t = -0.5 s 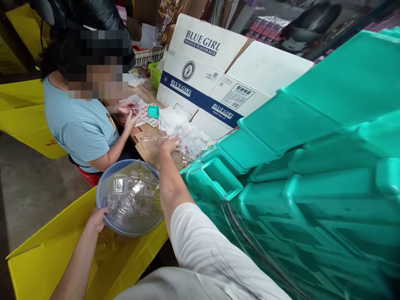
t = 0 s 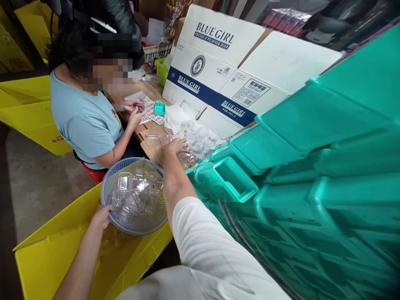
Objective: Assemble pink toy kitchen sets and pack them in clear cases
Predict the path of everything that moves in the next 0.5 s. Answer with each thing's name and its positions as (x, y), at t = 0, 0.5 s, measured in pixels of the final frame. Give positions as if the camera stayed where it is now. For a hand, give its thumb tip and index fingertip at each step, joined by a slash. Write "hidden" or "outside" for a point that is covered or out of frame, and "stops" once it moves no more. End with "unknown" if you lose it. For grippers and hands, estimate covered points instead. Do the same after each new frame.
bunch of clear plastic cases: (173, 143) (166, 152)
right hand: (168, 142)/(179, 140) (159, 157)/(176, 152)

